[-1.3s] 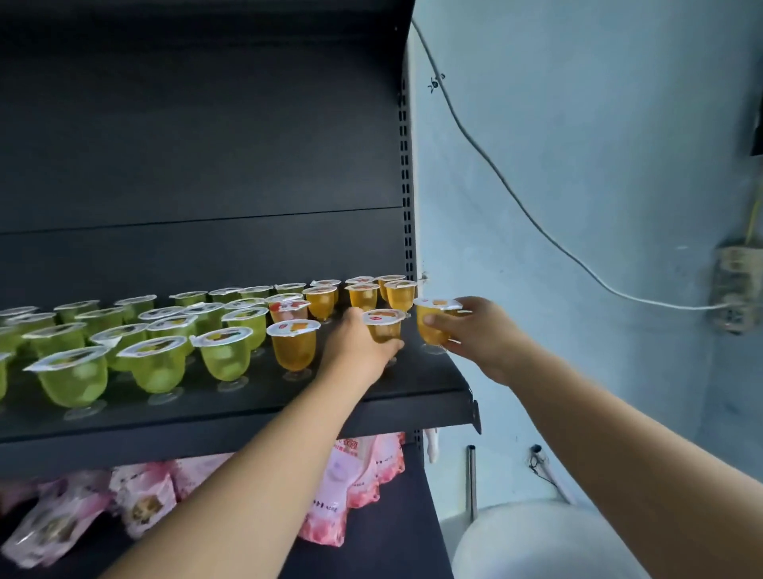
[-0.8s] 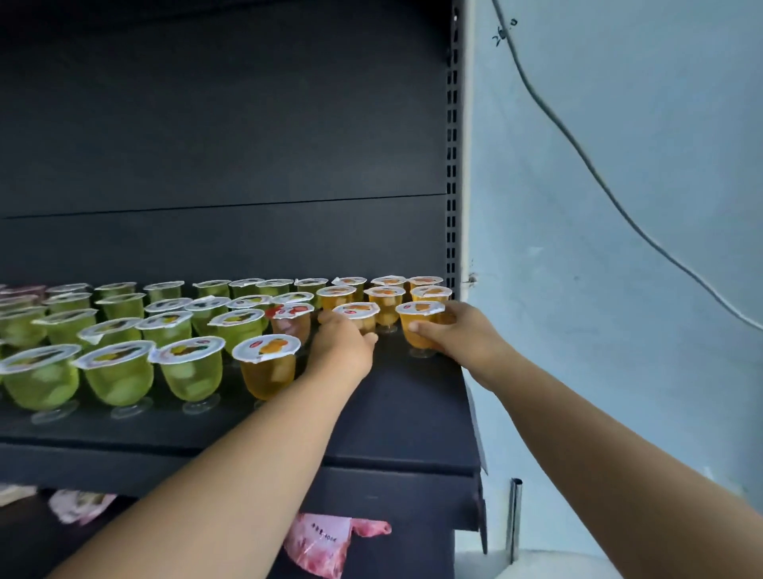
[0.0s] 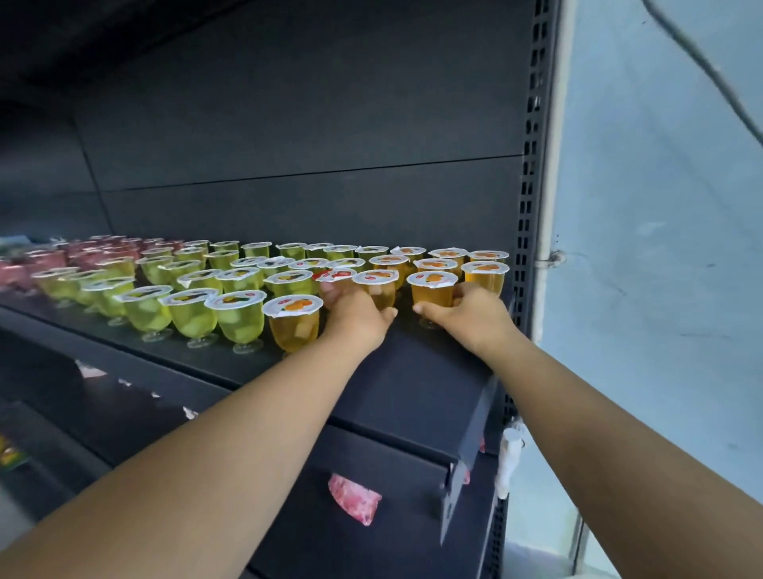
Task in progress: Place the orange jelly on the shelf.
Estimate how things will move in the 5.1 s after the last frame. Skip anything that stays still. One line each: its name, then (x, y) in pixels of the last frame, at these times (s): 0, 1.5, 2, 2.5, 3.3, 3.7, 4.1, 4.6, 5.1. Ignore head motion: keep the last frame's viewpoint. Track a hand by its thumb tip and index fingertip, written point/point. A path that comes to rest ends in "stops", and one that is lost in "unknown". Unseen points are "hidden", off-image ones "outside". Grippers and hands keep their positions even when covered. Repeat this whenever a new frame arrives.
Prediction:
orange jelly cup: hidden outside outside outside outside outside outside (43, 414) (347, 373)
orange jelly cup: hidden outside outside outside outside outside outside (52, 446) (505, 415)
left hand: (392, 304)/(355, 282) outside outside outside outside outside outside (53, 415)/(56, 394) (373, 360)/(354, 329)
right hand: (414, 301)/(434, 296) outside outside outside outside outside outside (3, 447)/(93, 409) (489, 411)/(505, 395)

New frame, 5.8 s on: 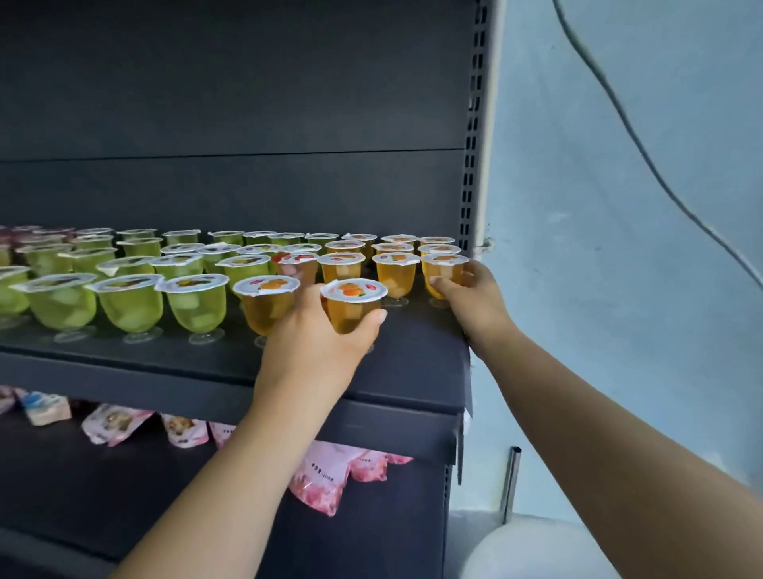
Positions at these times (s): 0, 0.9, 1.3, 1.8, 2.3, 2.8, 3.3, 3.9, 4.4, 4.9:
orange jelly cup: (353, 306) (339, 298) stops
left hand: (377, 296)/(329, 274) (330, 354)/(294, 318) outside unknown
right hand: (431, 276)/(444, 257) (395, 403)/(396, 353) outside outside outside outside outside outside outside outside

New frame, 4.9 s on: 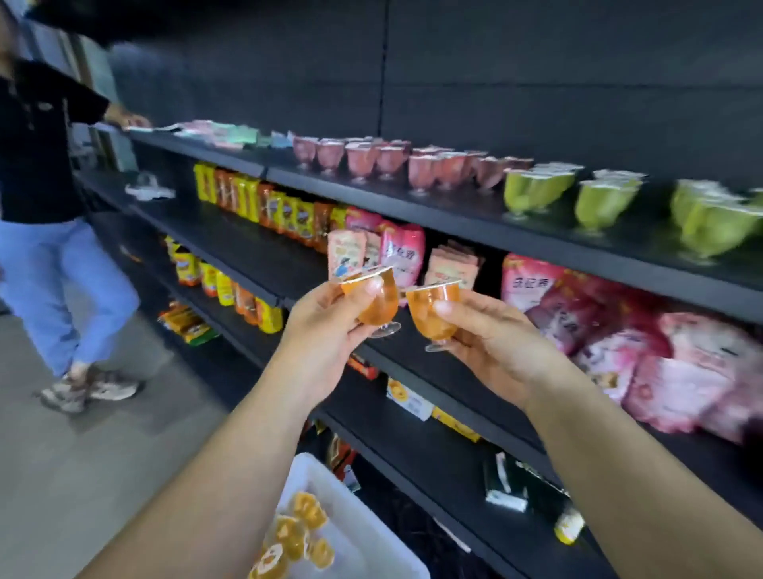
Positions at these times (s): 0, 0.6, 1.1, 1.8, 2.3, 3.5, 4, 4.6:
orange jelly cup: (373, 297) outside hidden outside outside outside stops
orange jelly cup: (434, 310) hidden hidden outside outside hidden hidden hidden
left hand: (374, 279)/(379, 275) outside unknown

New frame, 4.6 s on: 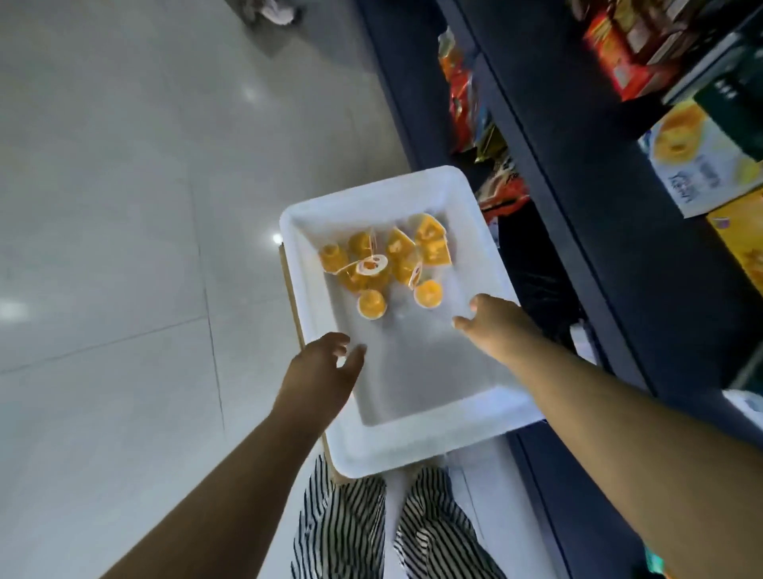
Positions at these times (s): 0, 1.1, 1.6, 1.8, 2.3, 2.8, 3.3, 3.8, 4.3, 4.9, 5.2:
orange jelly cup: (372, 304) (383, 312) (380, 318) (384, 321) (409, 258) hidden hidden hidden hidden hidden hidden
orange jelly cup: (428, 294) (434, 317) (434, 309) (435, 316) (478, 259) hidden hidden hidden hidden hidden hidden
left hand: (361, 341)/(348, 334) (383, 301)/(373, 316) (391, 306)/(375, 310) (397, 309)/(380, 315) (417, 248)/(425, 240) unknown
right hand: (453, 313)/(472, 306) (432, 307)/(434, 312) (442, 300)/(428, 310) (437, 306)/(429, 316) (492, 253)/(468, 255) unknown

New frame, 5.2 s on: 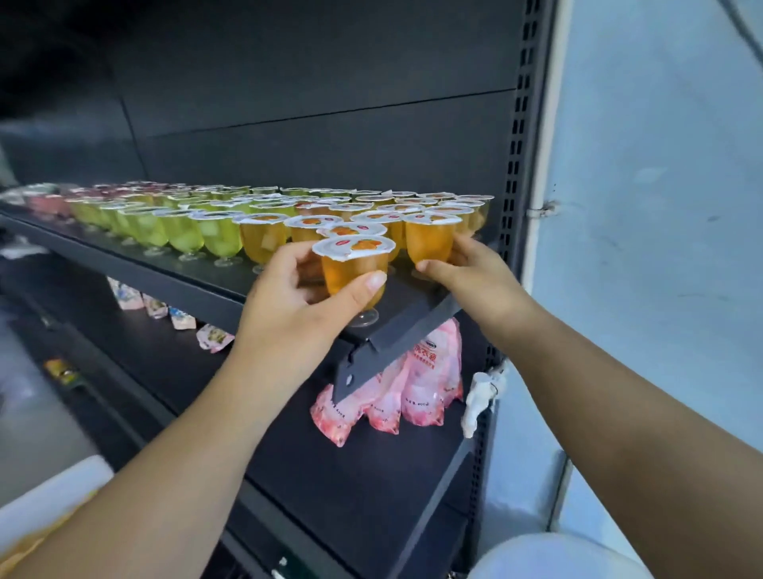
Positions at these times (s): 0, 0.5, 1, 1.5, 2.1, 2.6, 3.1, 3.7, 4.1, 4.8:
orange jelly cup: (354, 269) (371, 253) (370, 248) (348, 273) hidden hidden hidden hidden hidden hidden
orange jelly cup: (430, 238) (417, 240) (414, 236) hidden hidden hidden hidden hidden hidden hidden
orange jelly cup: (29, 558) (29, 558) (29, 558) (29, 558) (29, 558) (29, 558) (29, 558) (34, 557) (56, 558) (14, 482)
orange jelly cup: (61, 541) (61, 541) (61, 541) (61, 541) (61, 541) (61, 541) (61, 541) (70, 540) (103, 535) (62, 484)
left hand: (386, 278)/(349, 244) (396, 262)/(343, 232) (390, 270)/(342, 245) (175, 389)/(166, 332) outside outside outside (42, 553)/(32, 560) (65, 548)/(63, 545) (28, 483)/(29, 479)
right hand: (414, 263)/(412, 239) (399, 270)/(409, 240) (397, 261)/(406, 236) (306, 382)/(315, 359) outside outside (13, 526)/(13, 534) (68, 537)/(83, 554) (104, 531)/(115, 534) (63, 492)/(69, 482)

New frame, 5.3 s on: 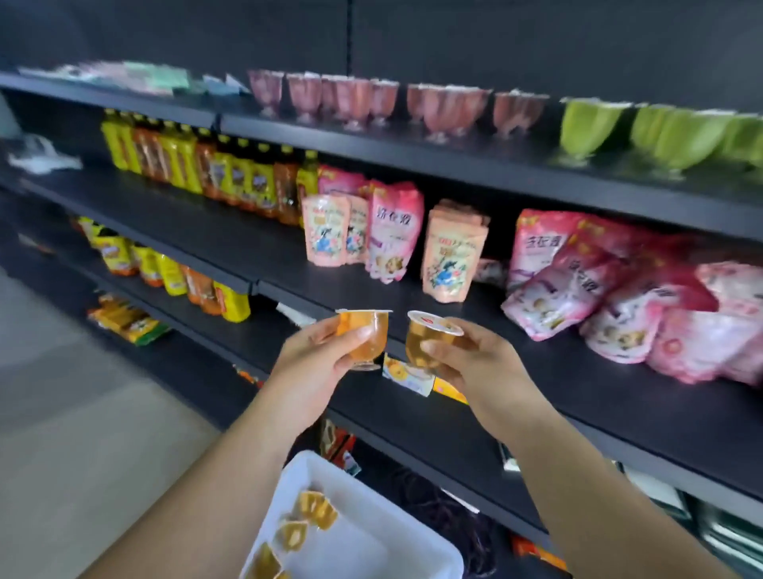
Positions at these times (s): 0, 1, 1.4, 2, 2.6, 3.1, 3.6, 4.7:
orange jelly cup: (364, 335) (529, 106) (518, 100) (515, 80) hidden hidden hidden hidden
orange jelly cup: (430, 340) (678, 129) (632, 118) (504, 106) (481, 97) hidden hidden hidden
orange jelly cup: (269, 551) (269, 551) (269, 551) (269, 551) (269, 551) (270, 550) (271, 550) (285, 499)
orange jelly cup: outside outside outside outside outside outside (285, 577) (332, 496)
left hand: (365, 330)/(370, 318) (538, 112)/(513, 108) (527, 111)/(503, 117) (379, 203)/(385, 192) (346, 302)/(354, 297) (281, 498)/(278, 499) (267, 543)/(260, 576) (292, 492)/(292, 489)
right hand: (418, 347)/(421, 329) (647, 138)/(660, 113) (605, 143)/(641, 104) (494, 103)/(532, 91) (441, 187)/(473, 148) (337, 493)/(350, 482) outside (320, 497)/(323, 488)

